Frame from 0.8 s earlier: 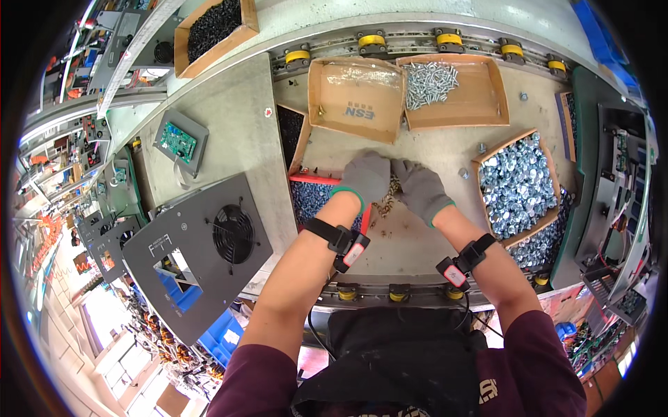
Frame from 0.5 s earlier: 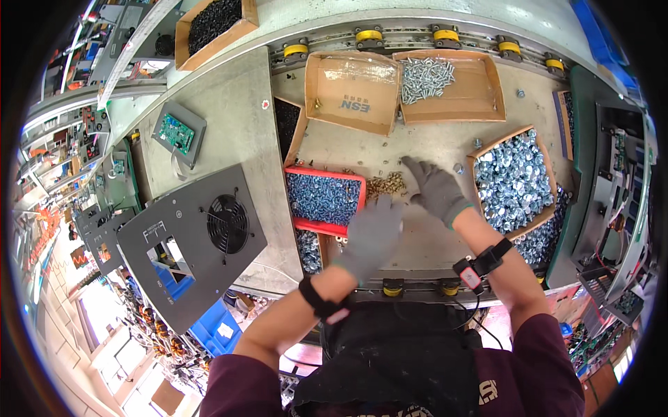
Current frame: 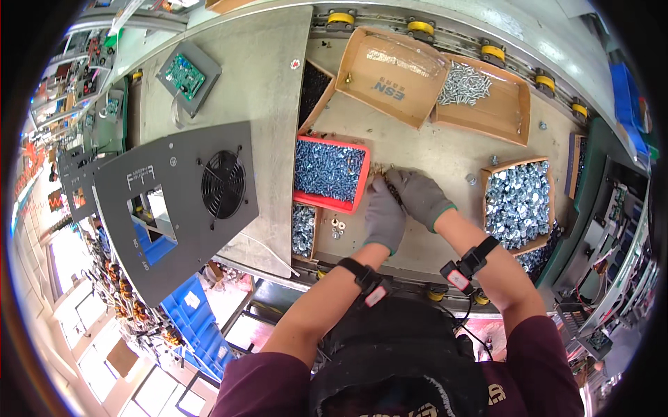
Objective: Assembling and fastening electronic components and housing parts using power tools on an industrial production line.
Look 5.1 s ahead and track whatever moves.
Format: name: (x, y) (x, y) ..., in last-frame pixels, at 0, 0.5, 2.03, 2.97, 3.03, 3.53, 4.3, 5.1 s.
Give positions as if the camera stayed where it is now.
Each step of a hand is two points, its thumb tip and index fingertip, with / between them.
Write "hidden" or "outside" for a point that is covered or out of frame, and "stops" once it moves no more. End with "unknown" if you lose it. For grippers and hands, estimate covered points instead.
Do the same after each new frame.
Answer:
handful of brass screws: (390, 186) (402, 174) (352, 82) stops
small bunch of brass screws: hidden hidden (400, 190) (413, 199) (411, 197) (399, 184) (407, 195) (394, 145)
left hand: (396, 209)/(374, 183) (402, 192)/(395, 166) (395, 207)/(362, 188) (395, 205)/(397, 182) (397, 202)/(400, 184) (401, 191)/(397, 174) (392, 180)/(395, 155) (401, 214)/(404, 204)
right hand: (404, 190)/(394, 175) (416, 182)/(401, 157) (401, 180)/(379, 166) (427, 213)/(434, 190) (419, 208)/(422, 190) (403, 184)/(404, 176) (416, 184)/(409, 153) (411, 218)/(414, 199)

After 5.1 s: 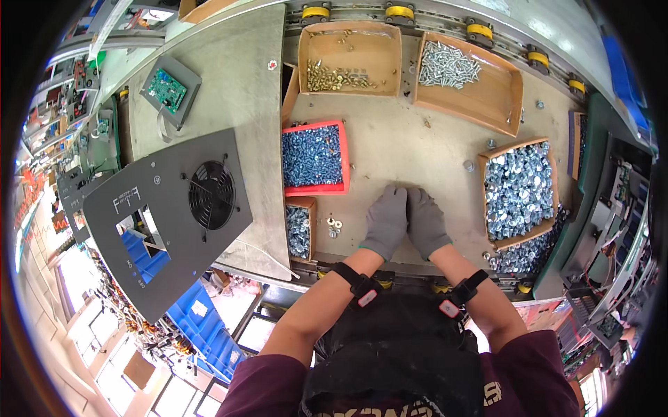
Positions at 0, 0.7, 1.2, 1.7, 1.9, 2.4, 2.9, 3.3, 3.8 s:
shallow cardboard tray marked ESN: (350, 59) (350, 59) (350, 59) (350, 59) (350, 59) (350, 59) (368, 82) (396, 126) (356, 90)
small bunch of brass screws: (382, 137) (355, 79) hidden hidden hidden hidden hidden hidden hidden
left hand: (399, 208)/(401, 196) (360, 116)/(349, 93) (375, 189)/(376, 180) (339, 111)/(337, 104) (344, 119)/(340, 118) (352, 124)/(351, 118) (361, 123)/(362, 118) (387, 165)/(389, 160) (358, 127)/(362, 119)
right hand: (409, 211)/(410, 191) (395, 105)/(387, 89) (410, 220)/(402, 205) (412, 184)/(408, 171) (400, 137)/(397, 128) (401, 159)/(401, 149) (409, 105)/(417, 80) (448, 189)/(453, 170) (458, 147)/(471, 130)

